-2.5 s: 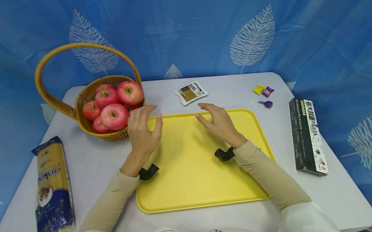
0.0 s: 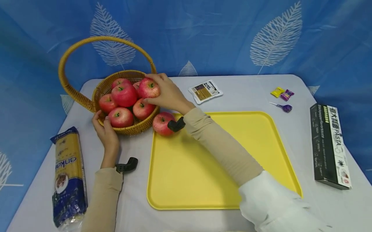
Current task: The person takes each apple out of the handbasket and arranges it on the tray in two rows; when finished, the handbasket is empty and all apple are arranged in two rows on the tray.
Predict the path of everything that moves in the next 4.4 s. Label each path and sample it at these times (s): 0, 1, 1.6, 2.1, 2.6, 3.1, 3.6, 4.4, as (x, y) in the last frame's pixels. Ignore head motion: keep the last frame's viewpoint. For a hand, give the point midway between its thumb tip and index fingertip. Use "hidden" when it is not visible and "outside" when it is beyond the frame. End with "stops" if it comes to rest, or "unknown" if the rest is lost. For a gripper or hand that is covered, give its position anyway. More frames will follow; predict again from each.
red apple: (149, 90) (200, 125) stops
red apple: (124, 95) (124, 95) (124, 95) (122, 94) (125, 84) (227, 105) (237, 125) (237, 126)
right hand: (146, 87) (197, 124) (139, 91) (121, 90) (122, 82) (227, 105) (238, 124) (140, 101)

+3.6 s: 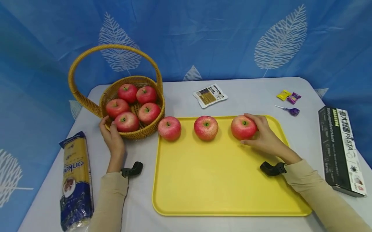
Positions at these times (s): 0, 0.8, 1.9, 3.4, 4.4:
red apple: (149, 113) (148, 113) (252, 109) (275, 126) (275, 126)
right hand: (244, 127) (145, 104) (249, 107) (240, 129) (130, 109)

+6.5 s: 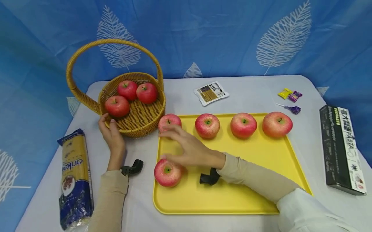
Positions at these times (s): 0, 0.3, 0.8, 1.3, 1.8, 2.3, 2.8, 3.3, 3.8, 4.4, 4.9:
red apple: (146, 93) (146, 93) (146, 93) (144, 93) (144, 101) (163, 121) (214, 165) (212, 169) stops
right hand: (161, 144) (151, 84) (137, 75) (140, 90) (136, 97) (158, 127) (212, 175) (206, 142) (138, 93) (115, 99) (115, 104)

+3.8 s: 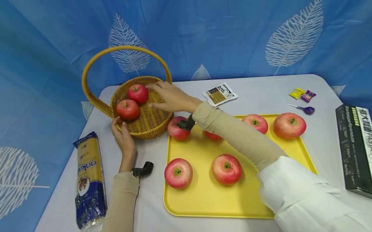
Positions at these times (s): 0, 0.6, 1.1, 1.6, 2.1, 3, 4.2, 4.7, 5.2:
red apple: (128, 110) (126, 109) (127, 112) (133, 119) (131, 116) (147, 95) (276, 170) stops
right hand: (147, 96) (126, 103) (125, 107) (128, 110) (126, 112) (147, 98) (280, 166) (198, 94) (138, 96)

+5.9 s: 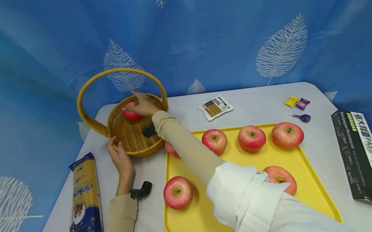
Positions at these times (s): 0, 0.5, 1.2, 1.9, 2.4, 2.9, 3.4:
red apple: (133, 112) (132, 113) (129, 117) (126, 123) (187, 130) (316, 172) (311, 180)
right hand: (127, 100) (131, 118) (131, 121) (126, 127) (198, 141) (323, 188) (319, 196)

